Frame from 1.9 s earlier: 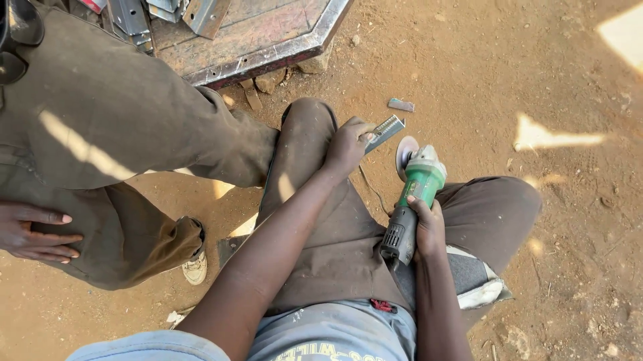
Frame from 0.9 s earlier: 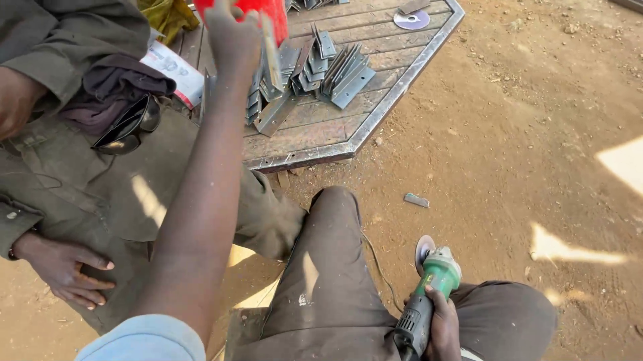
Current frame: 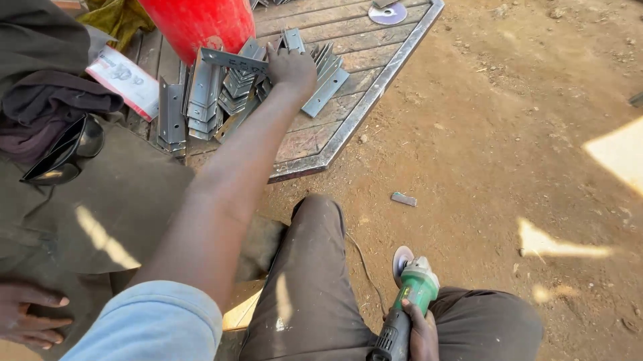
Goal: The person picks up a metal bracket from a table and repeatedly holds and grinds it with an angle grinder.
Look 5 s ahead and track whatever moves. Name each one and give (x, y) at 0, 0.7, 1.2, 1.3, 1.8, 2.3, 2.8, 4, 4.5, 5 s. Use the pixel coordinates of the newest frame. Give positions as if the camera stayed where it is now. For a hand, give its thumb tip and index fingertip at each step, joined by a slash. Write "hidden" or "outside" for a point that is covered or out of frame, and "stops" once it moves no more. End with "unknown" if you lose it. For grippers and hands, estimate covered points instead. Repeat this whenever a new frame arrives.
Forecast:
green angle grinder: (408, 306) (408, 296) (404, 289) (407, 290) (406, 289) (409, 294) (412, 299) hidden hidden (429, 290)
metal angle bracket: (237, 62) (205, 64) (209, 65) (209, 65) (209, 65) (209, 65) (209, 65) (209, 65) (209, 65) hidden
bunch of nested metal brackets: (285, 70) (285, 70) (285, 70) (285, 70) (285, 70) (301, 111) (296, 120) hidden (295, 37) (250, 56)
left hand: (307, 62)/(304, 61) (258, 76)/(249, 61) (287, 57)/(271, 51) (280, 62)/(274, 57) (271, 72)/(271, 63) (289, 119)/(285, 96) (290, 114)/(286, 120) (281, 41)/(281, 44) (270, 32)/(279, 41) (226, 55)/(226, 44)
right hand: (405, 301)/(407, 303) (404, 295)/(406, 300) (400, 289)/(402, 295) (402, 289)/(401, 296) (402, 293)/(403, 300) (405, 294)/(399, 302) (409, 295)/(408, 301) unknown

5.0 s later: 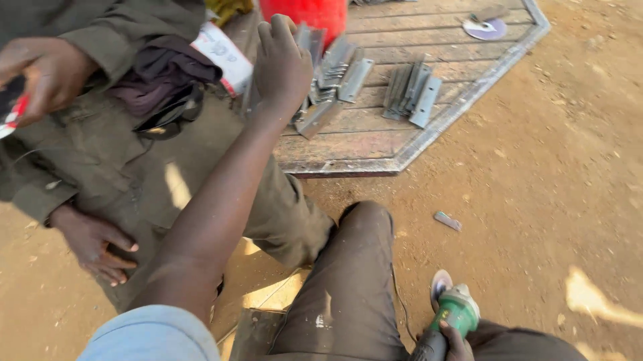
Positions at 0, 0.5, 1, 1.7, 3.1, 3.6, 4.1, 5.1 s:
green angle grinder: (449, 319) (444, 326) (454, 331) (462, 338) (485, 332) (486, 334) (484, 329) (481, 327)
metal angle bracket: (425, 101) (429, 83) (415, 133) (424, 157) (431, 275) (434, 274) (432, 272) (446, 267)
bunch of nested metal brackets: (308, 52) (286, 63) stops
left hand: (291, 49)/(295, 39) (432, 89)/(415, 81) (381, 142)/(391, 131) (417, 178)/(401, 157) (431, 254)/(428, 265) (434, 249)/(432, 256) (434, 251)/(430, 262) (439, 264)/(435, 269)
right hand: (439, 319)/(429, 325) (442, 322)/(436, 328) (453, 321)/(453, 323) (468, 332)/(444, 328) (468, 316)/(475, 322) (473, 318)/(478, 321) (470, 317)/(477, 322) (463, 311)/(476, 320)

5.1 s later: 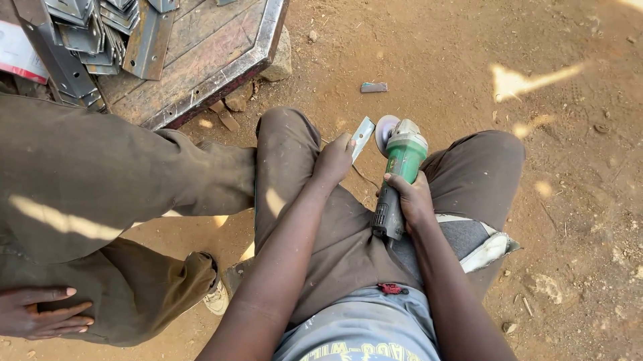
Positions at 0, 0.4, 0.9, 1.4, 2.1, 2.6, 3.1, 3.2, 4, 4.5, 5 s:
metal angle bracket: (359, 140) (360, 143) (360, 146) (357, 150) (357, 151) (359, 148) (361, 145) (359, 147) (353, 135) (340, 116) (349, 133)
left hand: (352, 141)/(353, 148) (355, 144)/(354, 151) (355, 146)/(354, 152) (354, 143)/(353, 151) (356, 142)/(356, 151) (356, 141)/(355, 149) (357, 144)/(355, 151) (357, 143)/(355, 150) (343, 134)/(346, 140) (331, 118)/(339, 116) (341, 131)/(348, 130)
right hand: (378, 172)/(396, 172) (371, 173)/(393, 174) (371, 174)/(392, 174) (371, 174)/(392, 172) (375, 176)/(395, 174) (378, 172)/(396, 172) (376, 174)/(396, 174) (379, 173)/(398, 174) (378, 176)/(393, 175) (401, 185)/(409, 177) (386, 189)/(395, 180)

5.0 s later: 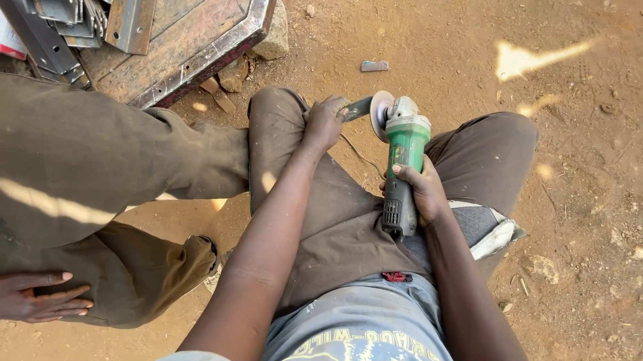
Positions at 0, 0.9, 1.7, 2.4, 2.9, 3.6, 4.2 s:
metal angle bracket: (354, 110) (355, 114) (352, 119) (357, 116) (332, 110) (320, 115) (335, 121)
left hand: (345, 108)/(352, 107) (345, 111)/(352, 112) (348, 117)/(352, 120) (347, 115)/(352, 118) (327, 99)/(330, 105) (313, 94)/(330, 104) (321, 94)/(351, 105)
right hand: (394, 168)/(403, 159) (395, 166)/(402, 158) (386, 168)/(400, 160) (392, 167)/(404, 159) (399, 162)/(408, 158) (406, 159)/(410, 159) (410, 157)/(405, 159)

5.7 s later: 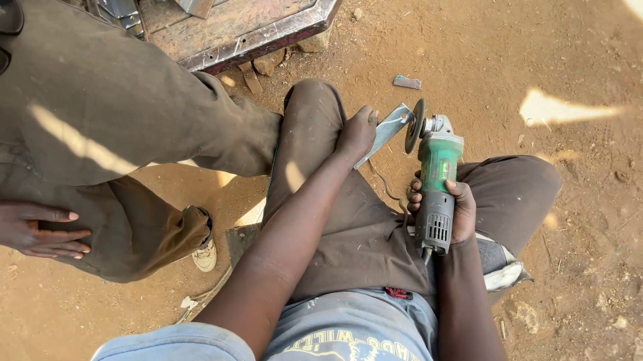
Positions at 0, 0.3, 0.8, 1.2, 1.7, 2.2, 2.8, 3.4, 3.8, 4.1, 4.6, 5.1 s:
green angle grinder: (438, 180) (435, 179) (425, 183) (426, 186) (448, 181) (445, 182) (440, 188) (449, 182) stops
metal angle bracket: (383, 132) (384, 132) (381, 132) (382, 127) (394, 138) (392, 137) (402, 124) (380, 125) (376, 130) (383, 134) (383, 122) (367, 87)
left hand: (375, 112)/(375, 123) (374, 112)/(375, 123) (373, 110)/(372, 122) (373, 101)/(375, 123) (401, 126)/(403, 135) (388, 136)/(390, 126) (390, 123)/(391, 125) (384, 113)/(373, 123) (382, 117)/(376, 125) (390, 121)/(380, 127) (386, 108)/(382, 114) (377, 83)/(368, 72)
right hand: (447, 185)/(417, 174) (444, 184)/(417, 174) (425, 188)/(413, 185) (423, 189)/(424, 182) (442, 182)/(438, 178) (439, 179)/(447, 177) (424, 178)/(439, 182) (427, 184)/(446, 183) (423, 184)/(443, 183) (421, 184)/(441, 183) (428, 184)/(441, 179) (440, 181)/(447, 178)

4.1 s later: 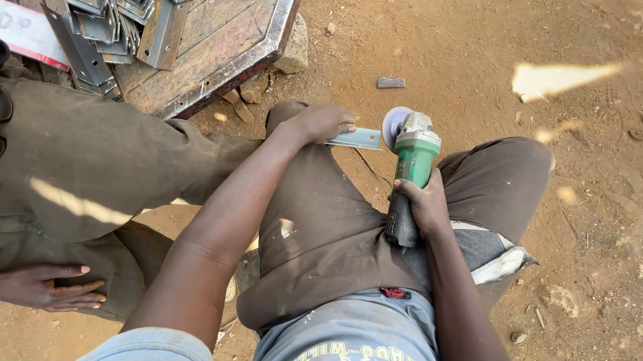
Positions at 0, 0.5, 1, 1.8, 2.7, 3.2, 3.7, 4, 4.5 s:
green angle grinder: (411, 175) (409, 178) (414, 177) (410, 179) (406, 183) (401, 181) (400, 182) (397, 182) (394, 183)
metal angle bracket: (352, 138) (345, 127) (326, 97) (342, 94) (343, 102) (340, 103) stops
left hand: (355, 125)/(347, 132) (344, 114)/(343, 120) (333, 92)/(324, 83) (328, 79)/(328, 90) (332, 102)/(334, 104) (330, 103)/(332, 104) stops
right hand: (386, 180)/(409, 176) (392, 179)/(407, 172) (404, 175)/(415, 169) (410, 181)/(396, 176) (412, 181)/(388, 176) (407, 182)/(385, 178) (406, 182)/(383, 178) (404, 182)/(381, 177) (401, 184)/(376, 178)

